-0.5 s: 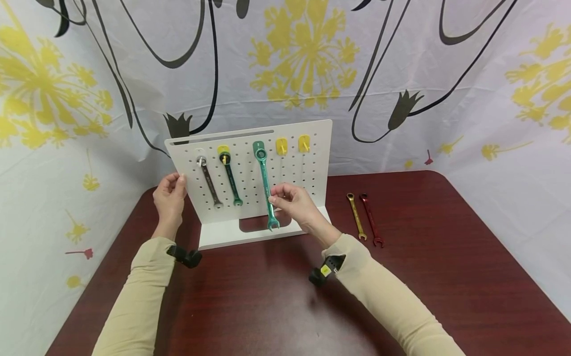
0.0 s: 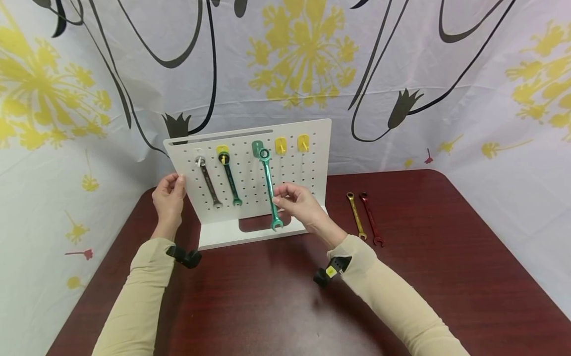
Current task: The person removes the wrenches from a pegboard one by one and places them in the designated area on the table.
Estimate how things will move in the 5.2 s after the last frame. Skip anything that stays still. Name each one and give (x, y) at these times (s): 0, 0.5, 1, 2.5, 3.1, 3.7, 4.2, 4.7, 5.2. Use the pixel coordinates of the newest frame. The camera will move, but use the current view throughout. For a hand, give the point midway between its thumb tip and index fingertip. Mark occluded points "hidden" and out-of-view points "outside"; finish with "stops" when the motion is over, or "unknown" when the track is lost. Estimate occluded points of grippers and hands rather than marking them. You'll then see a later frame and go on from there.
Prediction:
green wrench: (270, 188) (287, 188) (321, 188) (386, 214) stops
right hand: (278, 198) (294, 199) (326, 198) (391, 217) (393, 221) stops

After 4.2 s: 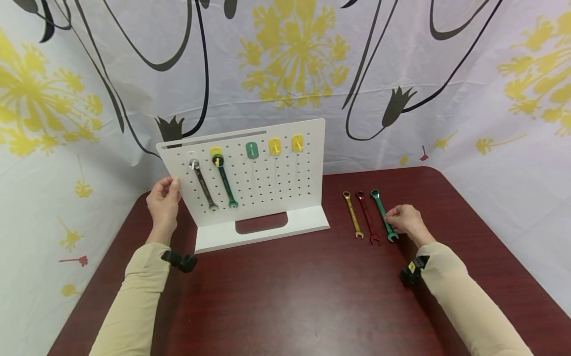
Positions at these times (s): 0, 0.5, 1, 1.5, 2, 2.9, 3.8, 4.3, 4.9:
right hand: (391, 219) (391, 220) (392, 221) (391, 214) (369, 192) (306, 188) (257, 196) (243, 193) (237, 191)

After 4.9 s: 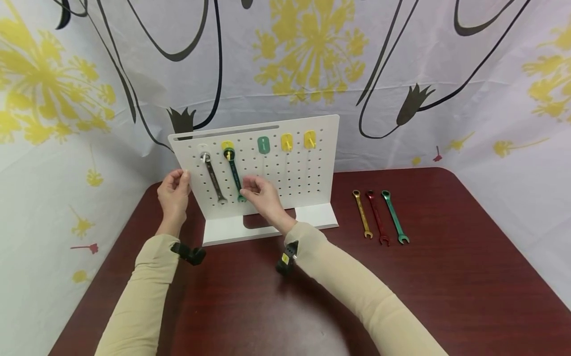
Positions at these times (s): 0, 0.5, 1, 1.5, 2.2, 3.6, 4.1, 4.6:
teal-green wrench: (236, 176) (236, 176) (234, 177) (232, 177) (234, 179) (235, 187) (236, 192) (236, 195)
right hand: (246, 186) (244, 184) (241, 184) (239, 185) (241, 185) (242, 195) (243, 200) (242, 201)

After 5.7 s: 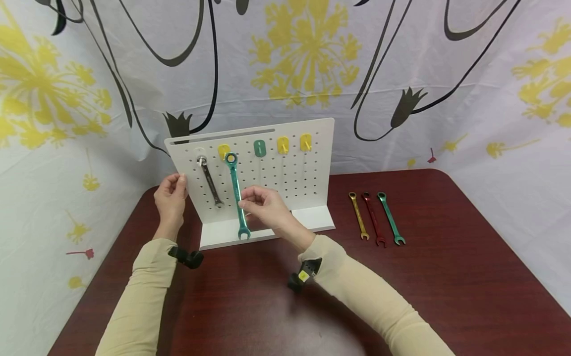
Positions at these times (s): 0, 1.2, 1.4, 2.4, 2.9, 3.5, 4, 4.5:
teal-green wrench: (237, 195) (296, 198) (307, 197) (360, 194) (384, 200) (403, 209) (408, 214) (406, 217)
right hand: (244, 202) (301, 205) (312, 204) (365, 199) (390, 204) (407, 212) (413, 216) (413, 219)

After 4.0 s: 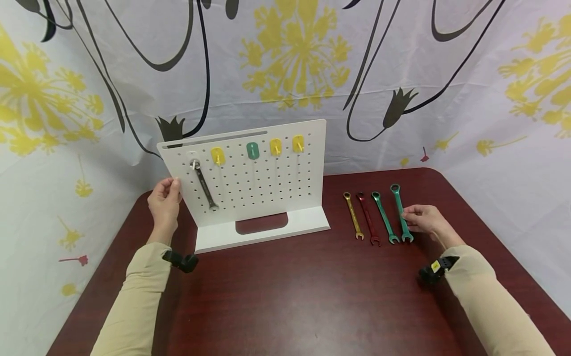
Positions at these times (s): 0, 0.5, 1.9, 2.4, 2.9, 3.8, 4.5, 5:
right hand: (406, 214) (406, 218) (407, 218) (408, 219) (408, 220) (407, 220) (398, 202) (339, 186)

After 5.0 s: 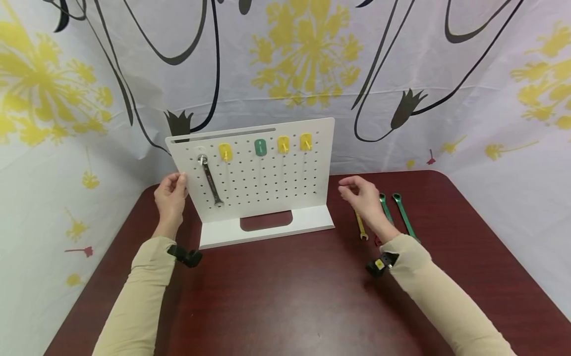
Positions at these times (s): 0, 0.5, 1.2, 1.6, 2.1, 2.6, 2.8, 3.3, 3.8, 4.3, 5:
silver wrench: (211, 181) (211, 181) (211, 181) (211, 181) (211, 181) (210, 181) (208, 181) (207, 183) (207, 186) (209, 189) (209, 193)
right hand: (345, 186) (292, 188) (239, 192) (229, 191) (222, 190) (219, 189) (218, 190) (214, 191) (213, 192) (214, 195) (215, 200)

